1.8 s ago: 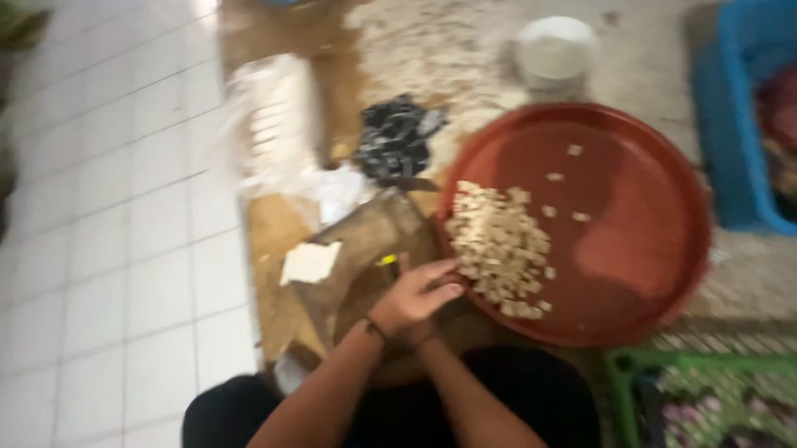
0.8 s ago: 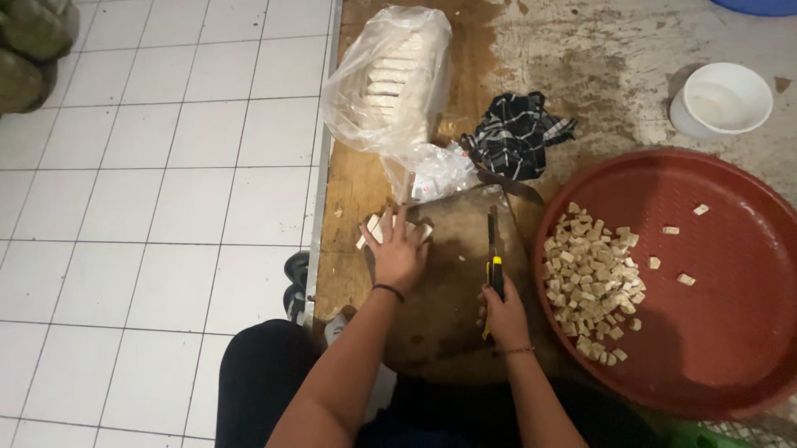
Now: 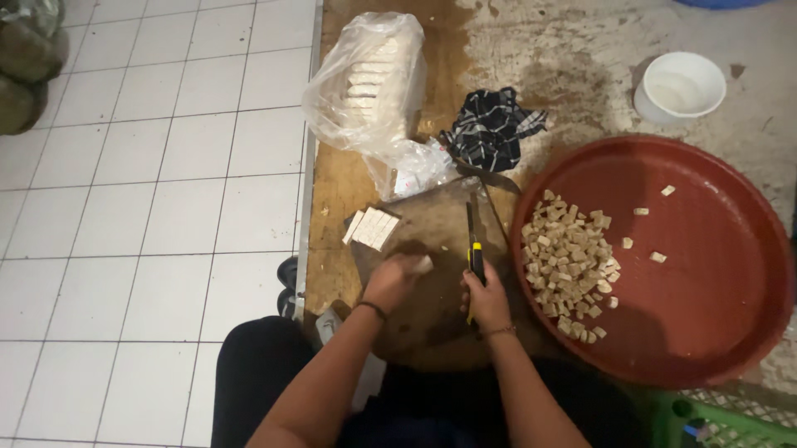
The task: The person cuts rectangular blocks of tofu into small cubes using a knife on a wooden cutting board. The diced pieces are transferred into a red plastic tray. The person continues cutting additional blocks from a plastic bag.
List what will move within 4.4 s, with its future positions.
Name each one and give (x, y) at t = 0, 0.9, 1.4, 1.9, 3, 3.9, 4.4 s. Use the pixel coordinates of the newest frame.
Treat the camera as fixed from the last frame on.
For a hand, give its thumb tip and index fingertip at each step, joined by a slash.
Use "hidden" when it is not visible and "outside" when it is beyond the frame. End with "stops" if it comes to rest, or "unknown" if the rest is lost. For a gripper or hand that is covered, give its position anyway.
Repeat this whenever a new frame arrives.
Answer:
yellow and black utility knife: (476, 251) (426, 288) stops
pale tofu strip: (420, 265) (394, 270) (403, 263) stops
left hand: (415, 272)/(420, 257) (394, 281)/(389, 261) (408, 269)/(402, 258) (408, 268)/(402, 264) stops
right hand: (467, 275)/(472, 261) (439, 316)/(430, 282) stops

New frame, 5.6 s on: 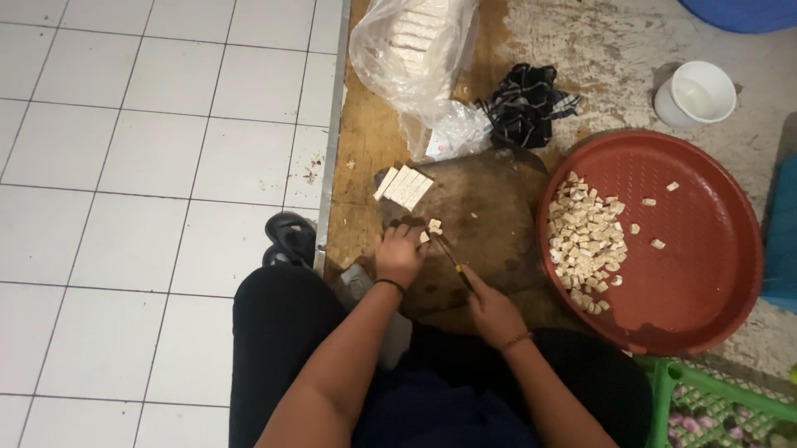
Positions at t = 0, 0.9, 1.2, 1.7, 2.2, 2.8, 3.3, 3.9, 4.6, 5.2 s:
yellow and black utility knife: (458, 268) (445, 263) (445, 261) (468, 265) (446, 266) (443, 265) (460, 269) (442, 269) (440, 268) (448, 271)
right hand: (470, 295)/(464, 264) (458, 289)/(450, 259) (458, 288)/(450, 259) (480, 295)/(475, 264) (460, 296)/(452, 264) (455, 293)/(448, 264) (469, 297)/(467, 266) (454, 297)/(449, 265) (453, 294)/(445, 264) (459, 299)/(453, 267)

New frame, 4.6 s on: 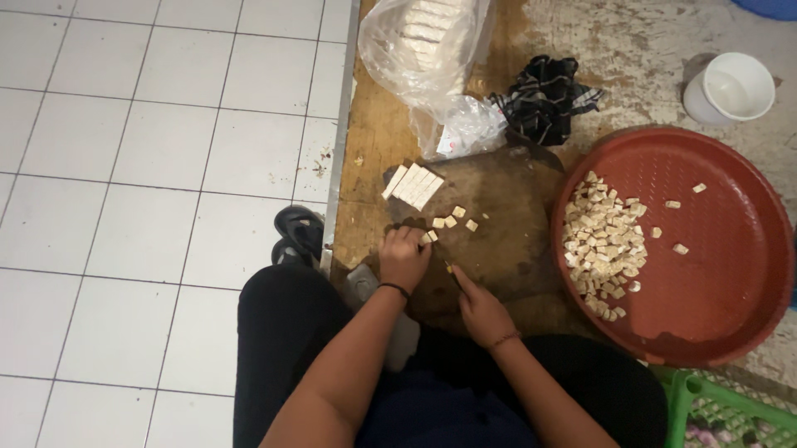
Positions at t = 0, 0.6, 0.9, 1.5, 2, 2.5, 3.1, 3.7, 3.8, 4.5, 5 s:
yellow and black utility knife: (450, 269) (458, 273) (450, 273) (447, 274) (482, 267) (486, 245) (466, 211) (470, 219) (481, 241) (488, 241) (474, 267)
few small tofu cubes: hidden hidden hidden (429, 242) (429, 242) (426, 240) (507, 226) hidden hidden hidden hidden
few small tofu cubes: hidden hidden hidden (440, 238) (440, 238) (440, 238) (440, 238) (440, 238) (437, 238) (423, 238) (545, 226)
left hand: (429, 245)/(423, 237) (426, 248)/(419, 236) (424, 247)/(419, 238) (424, 247)/(421, 239) (424, 249)/(419, 240) (426, 262)/(424, 247) (521, 237)/(522, 228) (536, 246)/(542, 229) (459, 233)/(459, 224) (426, 233)/(423, 227) (521, 230)/(526, 217)
right hand: (463, 296)/(455, 265) (468, 302)/(463, 269) (464, 301)/(456, 269) (460, 299)/(453, 269) (491, 302)/(491, 269) (488, 274)/(494, 243) (469, 271)/(473, 253) (465, 269)/(478, 239) (473, 265)/(489, 234) (478, 263)/(493, 235) (466, 271)/(471, 251)

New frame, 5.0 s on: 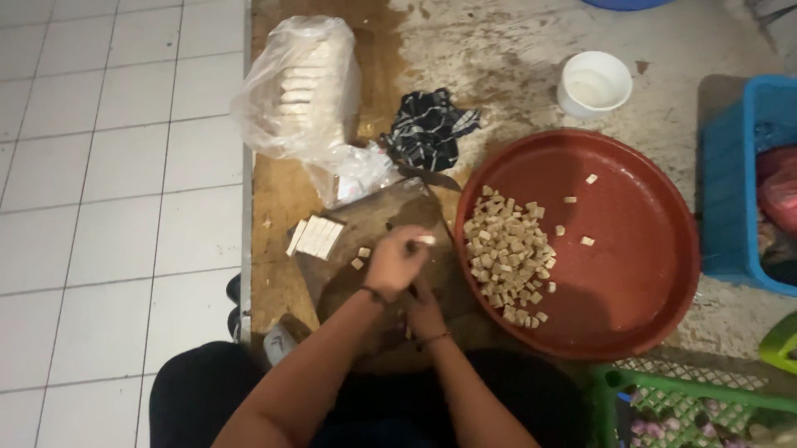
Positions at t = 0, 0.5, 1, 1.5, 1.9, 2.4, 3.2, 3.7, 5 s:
yellow and black utility knife: (410, 286) (393, 265) (412, 262) (418, 263) (410, 264) (426, 259) (424, 292) (427, 256) (410, 252)
pale tofu strip: (330, 241) (330, 241) (330, 241) (330, 241) (330, 241) (330, 241) (330, 241) (335, 234) (352, 263)
small tofu cube: (379, 260) (379, 260) (379, 260) (379, 260) (379, 260) (387, 261) (427, 251) hidden hidden
few small tofu cubes: (426, 240) (490, 232) hidden hidden hidden hidden hidden hidden hidden
pair of small tofu cubes: (361, 258) (361, 258) (361, 258) (362, 252) (478, 232) hidden hidden hidden hidden
left hand: (423, 245)/(425, 232) (478, 236)/(485, 217) (359, 275)/(356, 254) (367, 253)/(364, 245) (479, 235)/(481, 224) (387, 267)/(384, 253) (441, 242)/(444, 233) (332, 256)/(328, 248) (347, 275)/(344, 256)
right hand: (401, 292)/(406, 271) (393, 301)/(396, 278) (405, 290)/(419, 258) (408, 289)/(424, 262) (405, 297)/(406, 283) (415, 284)/(429, 259) (419, 280)/(428, 257) (418, 279)/(428, 259) (411, 276)/(417, 248)

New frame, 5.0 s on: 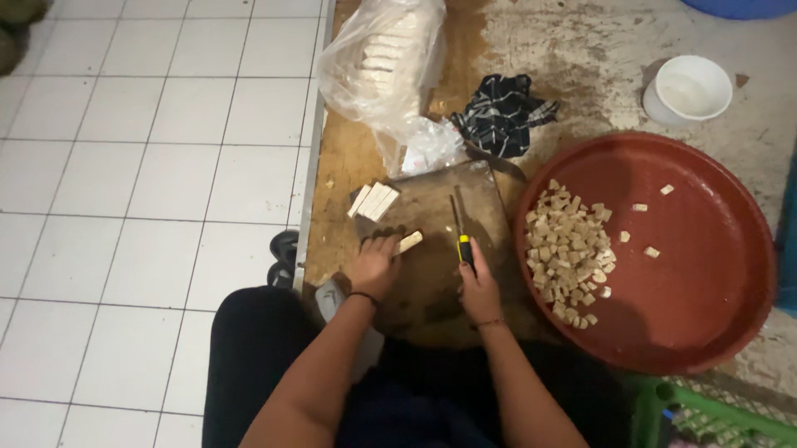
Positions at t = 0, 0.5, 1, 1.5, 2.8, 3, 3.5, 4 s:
yellow and black utility knife: (464, 243) (440, 262) (440, 265) (440, 262) (440, 269) (439, 269) (450, 278) (437, 270)
pale tofu strip: (406, 244) (420, 236) (423, 236) (425, 237) (422, 239) stops
left hand: (398, 255)/(398, 236) (421, 244)/(415, 235) (422, 244)/(418, 238) (424, 244)/(419, 238) (419, 247)/(414, 242) stops
right hand: (462, 266)/(471, 240) (448, 293)/(447, 260) (450, 296)/(445, 264) (450, 289)/(443, 259) (451, 299)/(445, 268) (449, 296)/(443, 267) (459, 306)/(456, 275) (447, 300)/(443, 267)

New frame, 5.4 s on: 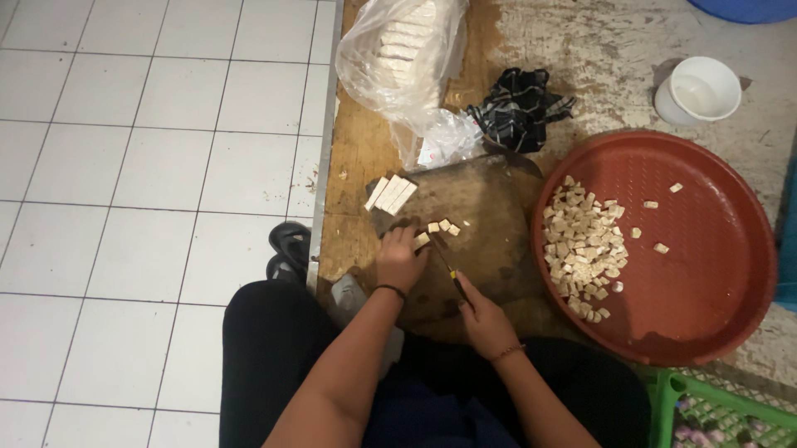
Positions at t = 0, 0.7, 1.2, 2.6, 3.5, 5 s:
yellow and black utility knife: (453, 275) (445, 270) (448, 275) (440, 268) (441, 275) (436, 277)
left hand: (427, 249)/(417, 228) (424, 247)/(419, 242) (422, 246)/(420, 239) (419, 246)/(417, 243) (417, 250)/(414, 242) (414, 252)/(409, 244)
right hand: (463, 306)/(460, 272) (455, 300)/(450, 268) (459, 301)/(452, 270) (453, 297)/(446, 266) (453, 305)/(447, 274) (448, 308)/(443, 275)

